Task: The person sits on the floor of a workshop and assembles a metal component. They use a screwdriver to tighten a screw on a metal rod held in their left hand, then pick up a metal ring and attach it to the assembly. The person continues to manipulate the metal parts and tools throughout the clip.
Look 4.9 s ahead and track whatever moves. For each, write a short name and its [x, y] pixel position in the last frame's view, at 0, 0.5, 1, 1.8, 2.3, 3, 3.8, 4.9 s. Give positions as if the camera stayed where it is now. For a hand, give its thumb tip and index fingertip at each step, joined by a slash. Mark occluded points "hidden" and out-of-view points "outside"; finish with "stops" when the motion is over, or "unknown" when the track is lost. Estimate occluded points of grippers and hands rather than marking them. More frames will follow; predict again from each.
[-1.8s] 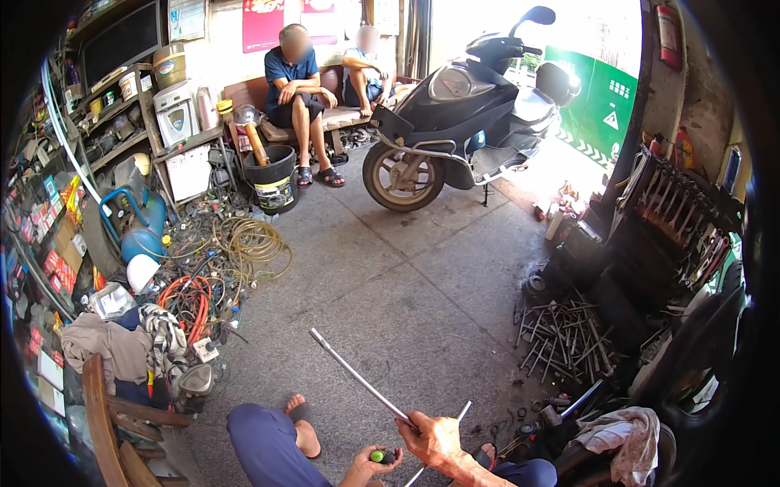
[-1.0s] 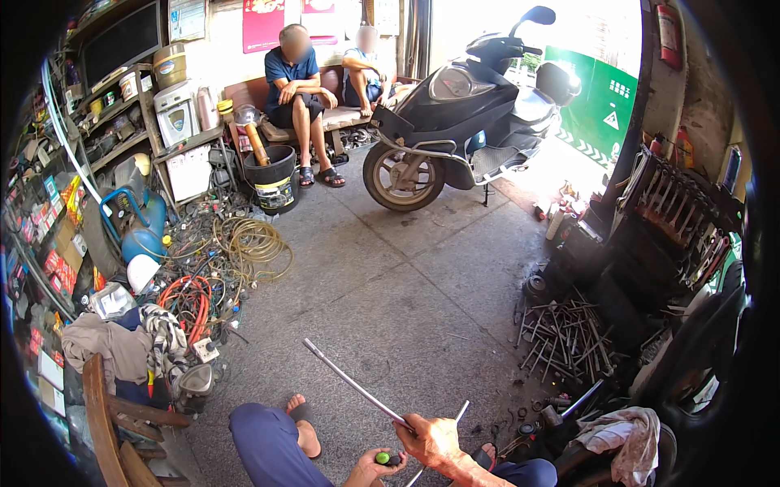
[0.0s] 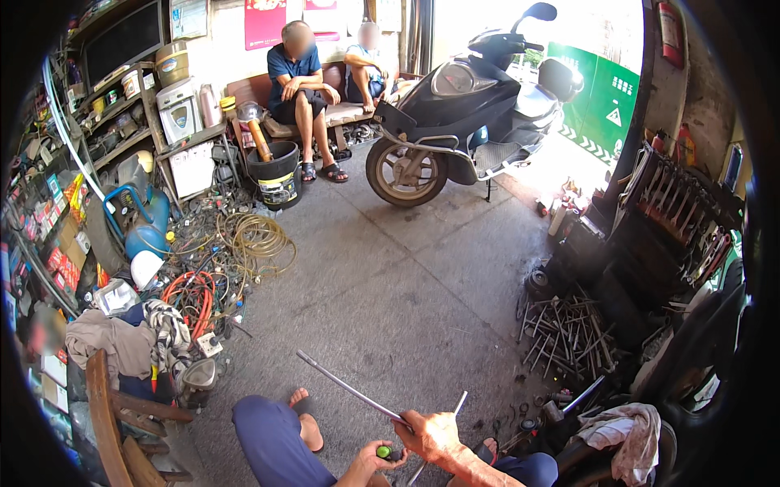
metal T-handle socket wrench: [378, 405] [374, 412] [387, 420] [411, 435] [395, 449] [422, 440] [429, 357] [449, 369]
pair of screwdrivers with green-black and purple handles: [388, 453] [389, 459] [390, 456] [389, 454] [391, 451] [395, 445] [371, 352] [385, 359]
left hand: [391, 443]/[402, 451] [395, 450]/[404, 456] [393, 447]/[405, 453] [390, 443]/[400, 446] [398, 442]/[405, 442] [393, 432]/[401, 433] [377, 357]/[386, 352] [385, 373]/[398, 360]
right hand: [394, 425]/[411, 428] [393, 429]/[407, 431] [400, 431]/[412, 431] [390, 441]/[416, 441] [381, 449]/[395, 448] [421, 437]/[426, 440] [432, 394]/[444, 377] [451, 392]/[459, 398]

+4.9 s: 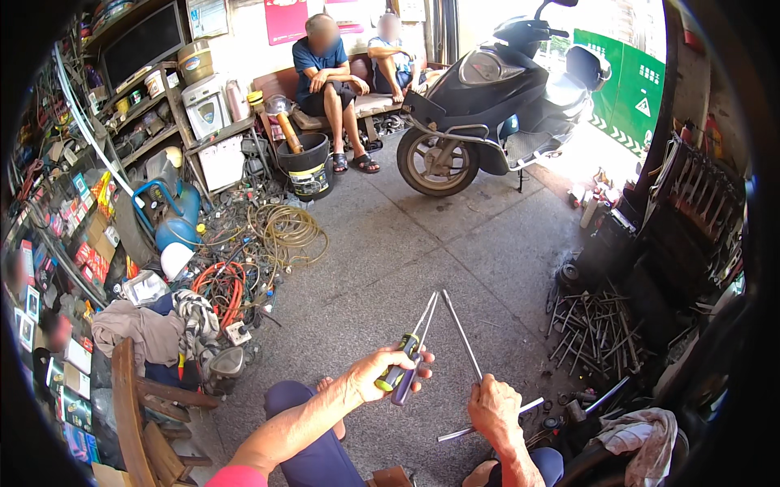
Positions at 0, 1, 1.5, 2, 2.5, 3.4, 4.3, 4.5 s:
metal T-handle socket wrench: [474, 363] [470, 357] [485, 347] [455, 350] [452, 352] [444, 359] [422, 427] [426, 422]
pair of screwdrivers with green-black and purple handles: [411, 349] [439, 374] [457, 402] [445, 415] [444, 418] [441, 417] [417, 363] [407, 360]
left hand: [410, 364]/[424, 351] [432, 397]/[453, 378] [438, 400]/[461, 419] [435, 432]/[457, 442] [435, 444]/[462, 456] [445, 430]/[449, 443] [429, 383]/[436, 377] [421, 382]/[431, 375]
right hand: [475, 386]/[483, 392] [467, 366]/[458, 388] [480, 360]/[469, 383] [455, 376]/[447, 392] [452, 380]/[446, 395] [444, 383]/[449, 402] [437, 441]/[436, 438] [437, 439]/[436, 435]

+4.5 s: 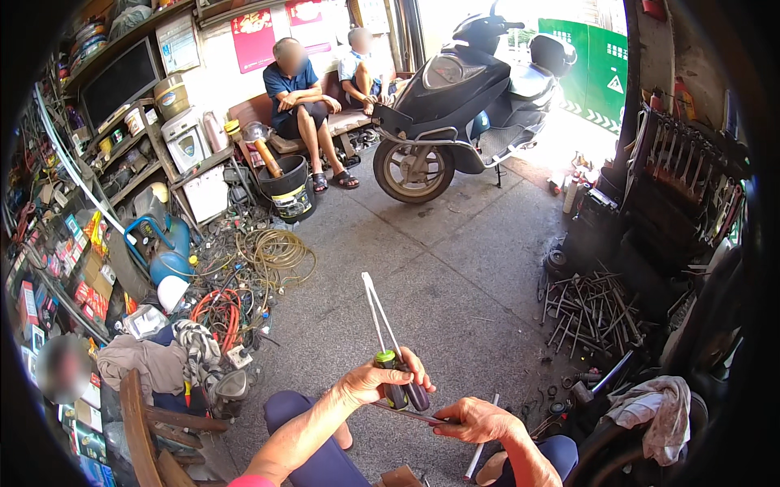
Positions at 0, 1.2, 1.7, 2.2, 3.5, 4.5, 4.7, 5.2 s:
metal T-handle socket wrench: [422, 418] [406, 421] [408, 424] [405, 424] [428, 412] [439, 375] [443, 377] [471, 391]
pair of screwdrivers with green-black and purple handles: [391, 357] [395, 362] [397, 365] [387, 358] [390, 365] [405, 370] [404, 368] [401, 374]
left hand: [407, 377]/[417, 369] [408, 384]/[427, 374] [413, 393]/[437, 373] [402, 387]/[428, 368] [406, 392]/[424, 382] [419, 382]/[424, 379] [418, 379]/[422, 377] [417, 382]/[418, 384]
right hand: [434, 432]/[434, 429] [423, 436]/[431, 434] [422, 438]/[426, 434] [423, 437]/[424, 431] [437, 421]/[440, 416] [447, 400]/[461, 401] [451, 400]/[462, 401] [478, 404]/[478, 404]

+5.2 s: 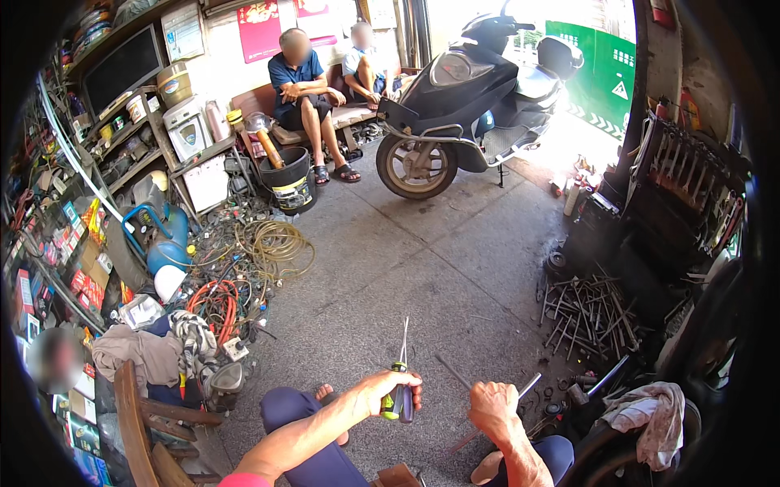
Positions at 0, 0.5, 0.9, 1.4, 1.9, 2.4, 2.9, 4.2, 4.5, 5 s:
metal T-handle socket wrench: [470, 390] [455, 411] [460, 412] [459, 413] [457, 414] [457, 415] [458, 417] hidden [456, 417] [455, 418]
left hand: [418, 379]/[418, 382] [406, 354]/[417, 379] [410, 359]/[422, 378] [413, 365]/[423, 380] [413, 363]/[424, 378] [411, 364]/[428, 375] [424, 376]/[430, 376] stops
right hand: [477, 403]/[477, 404] [469, 422]/[469, 419] [470, 420]/[470, 418] [468, 421]/[468, 420] stops

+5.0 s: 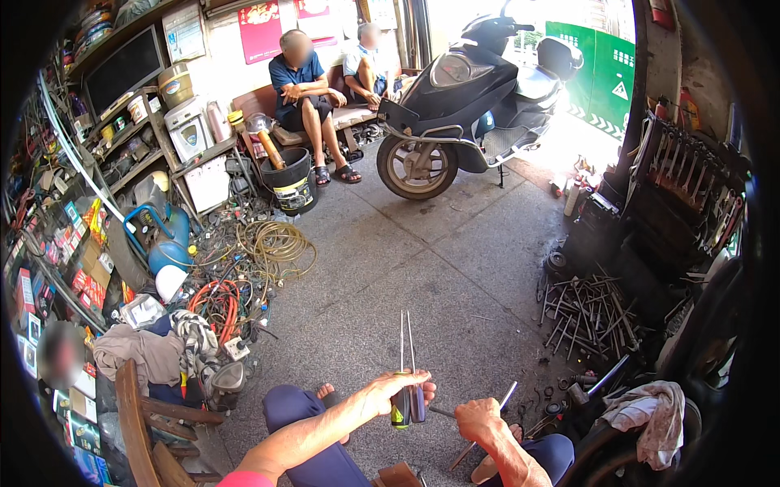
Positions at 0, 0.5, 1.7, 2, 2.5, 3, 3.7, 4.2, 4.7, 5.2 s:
metal T-handle socket wrench: [456, 416] [456, 416] [485, 400] [468, 340] [452, 358] [453, 332] [509, 296] [335, 311] [559, 182] [221, 350]
pair of screwdrivers with green-black and purple handles: [407, 373] [407, 373] [405, 371] [397, 368] [394, 369] [397, 371] [391, 373] [391, 392] [385, 365] [370, 337]
left hand: [426, 374]/[426, 377] [425, 375]/[425, 376] [424, 372]/[424, 374] [414, 365]/[420, 368] [411, 365]/[414, 372] [405, 350]/[415, 376] [403, 356]/[408, 375] [394, 349]/[407, 365] [394, 345]/[401, 365] [382, 342]/[393, 359]
right hand: [463, 423]/[463, 422] [463, 424]/[463, 423] [475, 399]/[478, 398] [478, 372]/[491, 379] [469, 380]/[485, 391] [464, 365]/[475, 376] [493, 329]/[492, 351] [378, 336]/[383, 330] [542, 192]/[533, 212] [262, 373]/[256, 346]

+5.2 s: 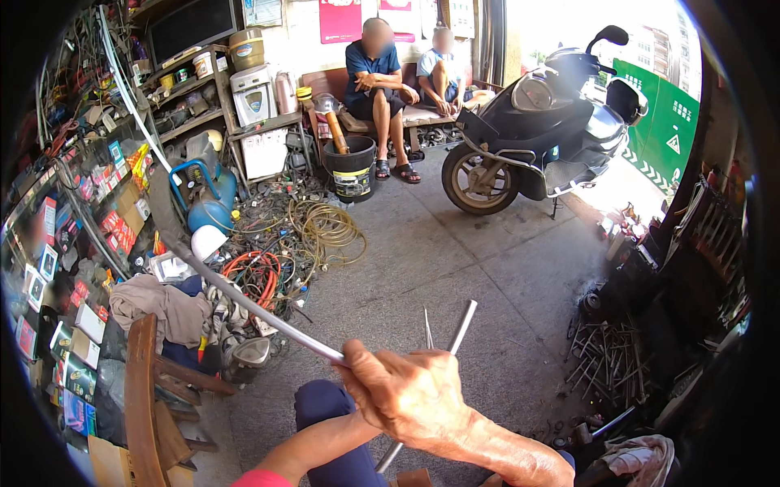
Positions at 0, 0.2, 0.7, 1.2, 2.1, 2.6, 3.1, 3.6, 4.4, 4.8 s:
metal T-handle socket wrench: [311, 343] [453, 319] [534, 353] [508, 368] [499, 376] stops
pair of screwdrivers with green-black and purple handles: [430, 343] [436, 374] [449, 382] [447, 383] [446, 388] stops
left hand: [440, 350]/[448, 369] [446, 355]/[452, 374] [459, 366]/[463, 385] [458, 368]/[461, 388] [459, 373]/[462, 392] [461, 376]/[463, 395] stops
right hand: [355, 373]/[357, 345] [468, 353]/[474, 349] [537, 380]/[541, 390] [512, 389]/[522, 398] [504, 396]/[515, 403] [502, 400]/[513, 407] [504, 397]/[514, 402] stops

